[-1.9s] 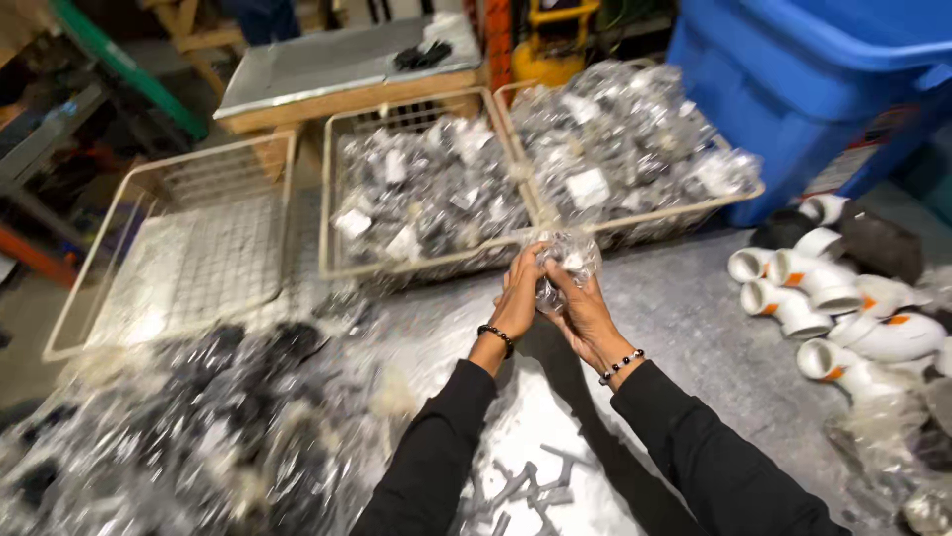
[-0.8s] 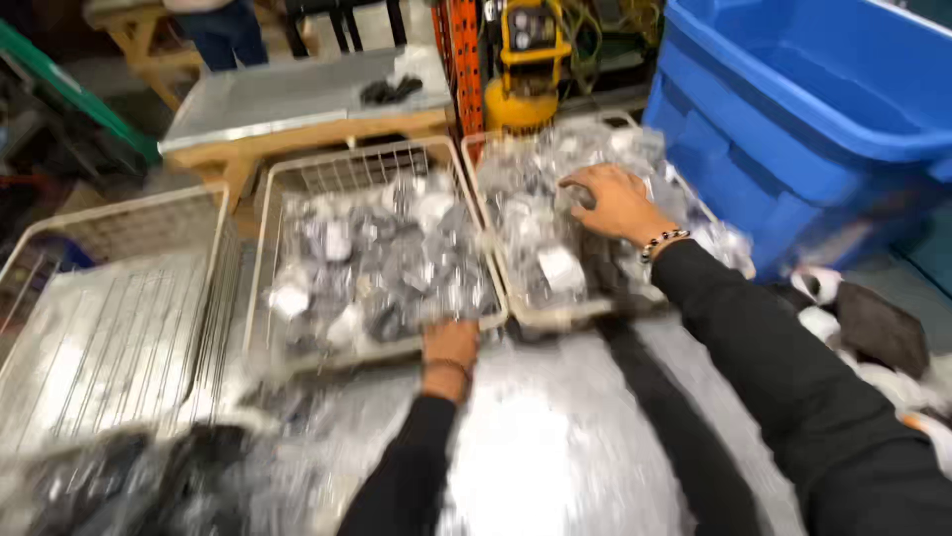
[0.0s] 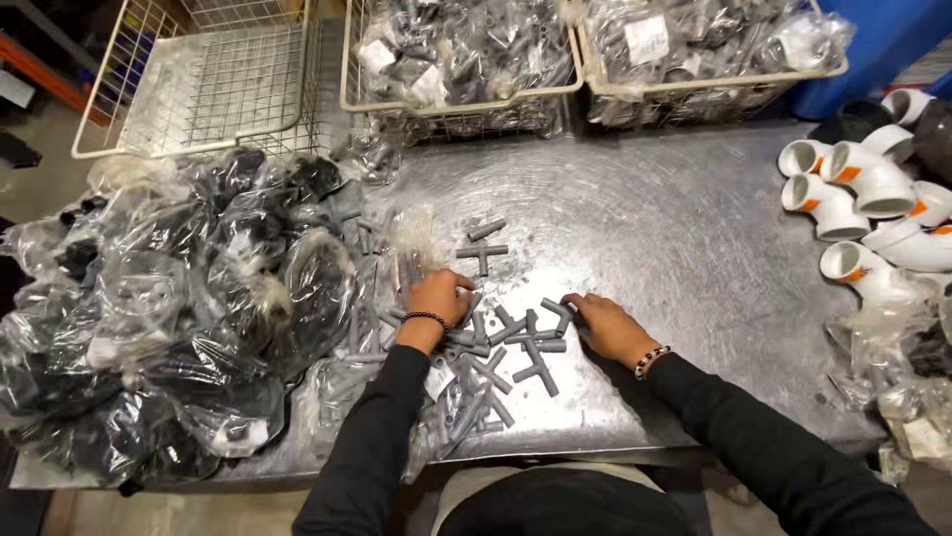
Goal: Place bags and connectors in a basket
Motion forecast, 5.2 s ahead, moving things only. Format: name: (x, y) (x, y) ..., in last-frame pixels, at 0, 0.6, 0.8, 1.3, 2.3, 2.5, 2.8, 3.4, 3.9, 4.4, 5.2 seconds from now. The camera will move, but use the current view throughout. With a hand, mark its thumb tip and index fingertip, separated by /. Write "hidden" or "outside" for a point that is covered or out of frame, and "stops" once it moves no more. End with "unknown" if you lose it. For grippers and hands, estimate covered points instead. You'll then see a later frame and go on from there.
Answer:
gray elbow connector: (556, 313) (552, 78) (522, 3) (479, 7) hidden hidden hidden hidden hidden hidden hidden
gray T connector: (509, 326) hidden hidden hidden (534, 308) (533, 205) outside outside stops
short gray connector: (485, 229) (485, 229) (485, 229) (485, 229) (485, 229) (485, 229) (485, 229) (485, 229) (474, 220) (435, 30) (440, 33)
left hand: (465, 296)/(475, 292) (526, 305)/(531, 315) (543, 329)/(541, 317) (525, 325)/(538, 321) (464, 291)/(452, 257) (463, 294)/(453, 267) (451, 276)/(453, 270) (450, 280)/(450, 270) (462, 299)/(451, 263) (452, 274)/(451, 269) (447, 277)/(450, 260)
right hand: (583, 333)/(563, 302) (569, 102)/(570, 88) (532, 14)/(534, 8) (490, 28)/(488, 12) (559, 309)/(551, 301) (560, 214)/(554, 201) (491, 12)/outside (458, 66)/(454, 66) (493, 222)/(484, 214) (467, 41)/(460, 27) (478, 246)/(476, 235)

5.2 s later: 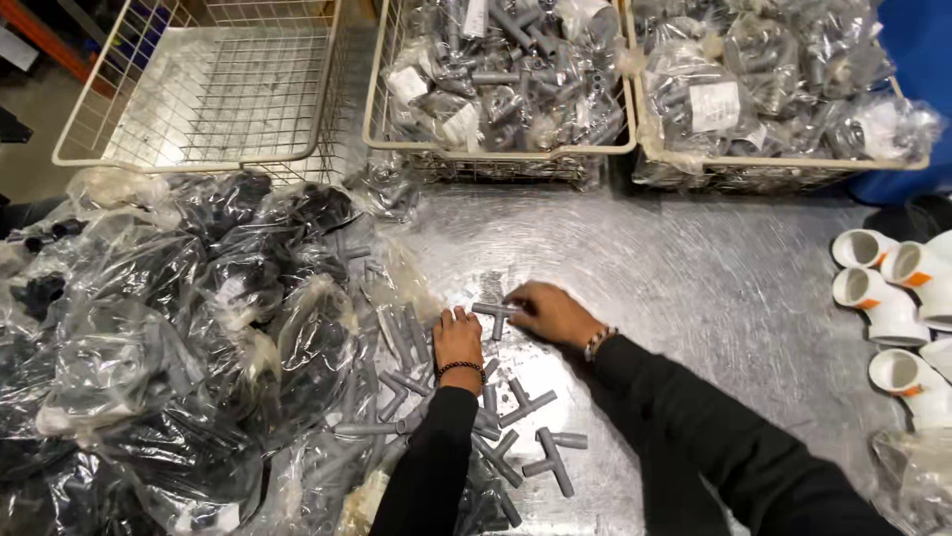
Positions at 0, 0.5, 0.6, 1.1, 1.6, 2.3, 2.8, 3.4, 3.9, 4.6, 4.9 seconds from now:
gray T connector: (497, 313) (515, 178) (535, 114) (505, 38) hidden hidden hidden hidden hidden hidden hidden
gray T connector: (525, 406) (525, 406) (525, 406) (525, 406) (525, 406) (550, 252) (494, 20) (512, 43) stops
short gray connector: (570, 441) (570, 441) (570, 441) (570, 441) (570, 441) (570, 441) (570, 441) (570, 441) (574, 434) (741, 128) (787, 125)
left hand: (467, 336)/(470, 317) (472, 352)/(468, 315) (471, 352)/(467, 316) (477, 351)/(468, 319) (476, 353)/(470, 314) (478, 358)/(469, 315) (467, 353)/(468, 321) (467, 336)/(467, 325) (479, 351)/(469, 313) (466, 360)/(462, 317) (466, 369)/(461, 325)
right hand: (509, 319)/(507, 303) (540, 195)/(537, 180) (547, 123)/(544, 115) (511, 60)/(511, 46) (541, 360)/(533, 350) (586, 253)/(579, 235) (522, 29)/(526, 14) (554, 190)/(544, 166) (585, 456)/(578, 429) (745, 137)/(744, 112) (814, 137)/(797, 124)

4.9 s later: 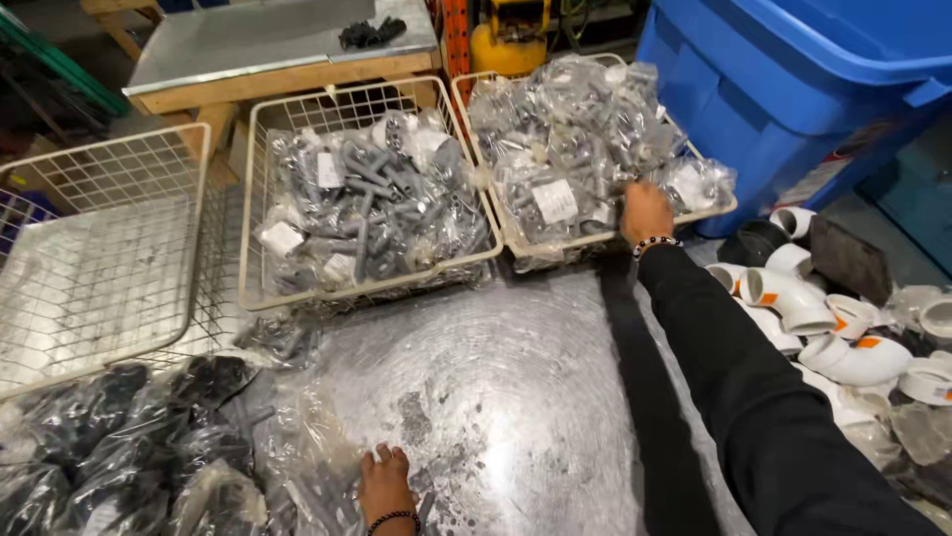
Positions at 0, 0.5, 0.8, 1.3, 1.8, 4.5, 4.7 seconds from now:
gray T connector: outside outside outside (610, 335) (641, 193) hidden hidden
left hand: (411, 499)/(395, 451) (405, 484)/(395, 444) (411, 480)/(398, 440) (415, 484)/(397, 438) (400, 498)/(390, 452) (403, 447)/(404, 447) (415, 485)/(397, 443)
right hand: (643, 206)/(629, 197) (545, 443)/(540, 443) outside (634, 344)/(625, 312) (650, 192)/(649, 180) (353, 135)/(358, 134) (350, 279)/(353, 272)

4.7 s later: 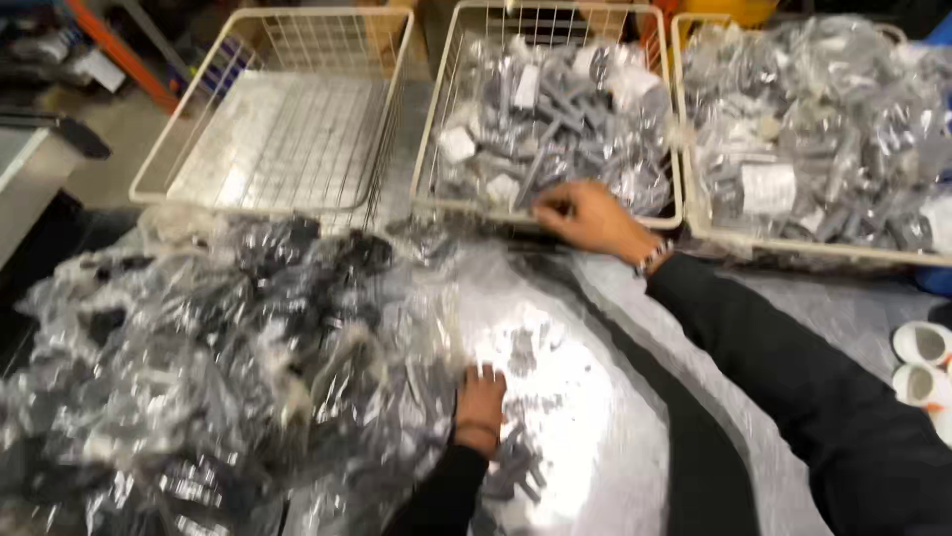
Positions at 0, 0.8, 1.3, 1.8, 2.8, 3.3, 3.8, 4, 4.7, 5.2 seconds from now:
gray branched connector: hidden (510, 444) (531, 385) (538, 342) (553, 92) hidden hidden hidden hidden hidden
clear bag of dark fittings: (350, 390) (350, 390) (350, 390) (350, 390) (350, 390) (350, 390) (347, 384) (343, 383) (365, 377) (321, 405)
left hand: (502, 418)/(496, 375) (463, 402)/(483, 386) (462, 410)/(486, 392) (469, 404)/(487, 385) (483, 380)/(486, 376) (466, 424)/(484, 410) (291, 477)/(293, 441) (243, 476)/(251, 448) (104, 432)/(130, 410) (123, 418)/(150, 394)
right hand: (532, 211)/(533, 205) (514, 454)/(506, 435) (541, 392)/(535, 379) (548, 336)/(537, 328) (565, 89)/(560, 90) (481, 372)/(478, 361) (345, 438)/(371, 395) (290, 454)/(361, 380) (341, 428)/(347, 390) (290, 479)/(286, 423)

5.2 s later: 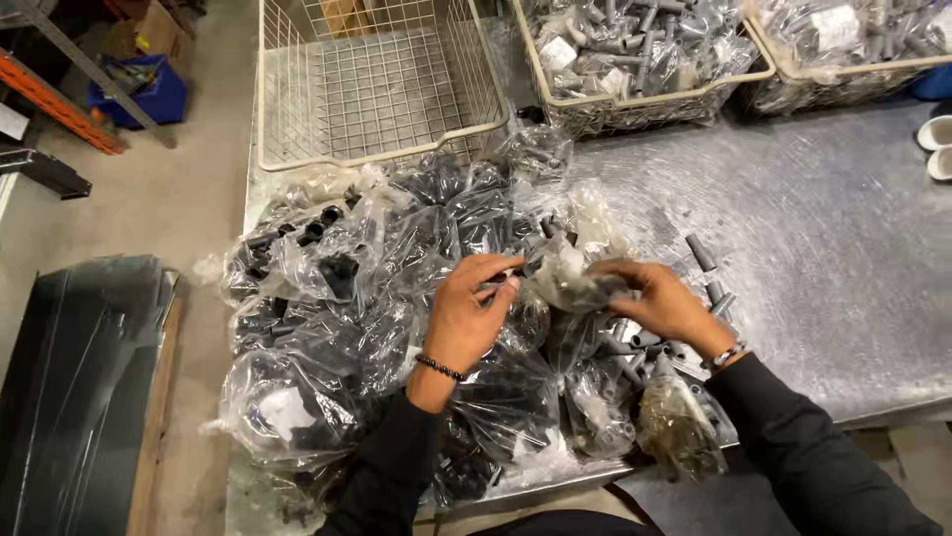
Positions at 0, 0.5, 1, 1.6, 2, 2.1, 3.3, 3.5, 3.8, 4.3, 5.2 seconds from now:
clear bag of dark fittings: (573, 280) (561, 318) (553, 317) (549, 296) (545, 215) (532, 179) (433, 113) stops
labeled clear bag of gray fittings: (409, 313) (409, 313) (409, 313) (409, 313) (409, 313) (409, 313) (409, 313) (409, 313) (447, 309) (457, 304) outside
left hand: (512, 281)/(522, 259) (523, 286)/(526, 270) (514, 264)/(518, 257) (523, 257)/(536, 218) (544, 182)/(553, 134) (512, 144)/(530, 108) (412, 162)/(419, 158) (407, 240)/(404, 230) (442, 345)/(414, 294) (463, 261)/(464, 252) (594, 137)/(603, 124)
right hand: (617, 316)/(589, 279) (583, 376)/(547, 336) (609, 313)/(603, 311) (614, 273)/(606, 266) (546, 152)/(530, 143) (533, 117)/(516, 107) (470, 158)/(462, 162) (459, 285)/(449, 234) (474, 346)/(440, 261) (449, 375)/(450, 240) outside

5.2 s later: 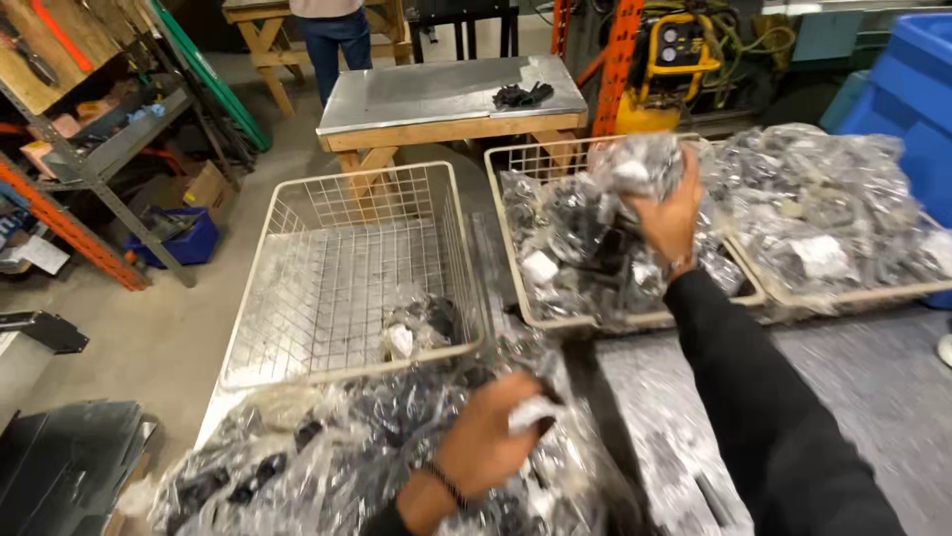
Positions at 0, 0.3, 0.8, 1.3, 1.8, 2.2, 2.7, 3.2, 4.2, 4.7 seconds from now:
labeled clear bag of gray fittings: (640, 167) (577, 153) (561, 179) (555, 183) (555, 183) (555, 183) (555, 183) (555, 183) hidden hidden
labeled clear bag of black fittings: outside outside outside outside outside outside (325, 355) (337, 325) (307, 363) (307, 363)
left hand: (553, 420)/(563, 406) (516, 408)/(524, 407) (457, 418)/(463, 408) (330, 501)/(346, 478) outside (331, 501)/(348, 475) (304, 316)/(324, 300) (338, 331)/(347, 327) outside outside
right hand: (618, 187)/(673, 139) (592, 166)/(596, 119) (581, 172)/(576, 171) (516, 394)/(505, 384) outside outside/(364, 500) (338, 376)/(339, 307) (369, 346)/(360, 326) outside/(483, 524) outside

